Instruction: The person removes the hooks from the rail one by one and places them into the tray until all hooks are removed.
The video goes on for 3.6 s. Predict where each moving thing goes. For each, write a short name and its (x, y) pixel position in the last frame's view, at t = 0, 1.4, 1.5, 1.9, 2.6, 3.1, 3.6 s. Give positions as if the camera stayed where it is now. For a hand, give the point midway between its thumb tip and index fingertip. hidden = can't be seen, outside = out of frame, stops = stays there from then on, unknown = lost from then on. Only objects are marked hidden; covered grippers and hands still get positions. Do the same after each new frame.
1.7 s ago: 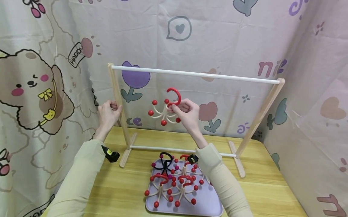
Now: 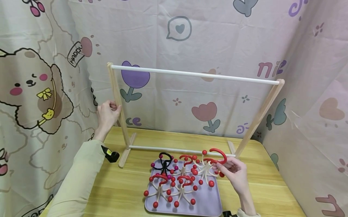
cream multi-prong hanger with red hook and red ball tips: (209, 167) (212, 190) (212, 190) (211, 191) stops
right hand: (216, 166) (218, 190) (218, 190) (216, 191) stops

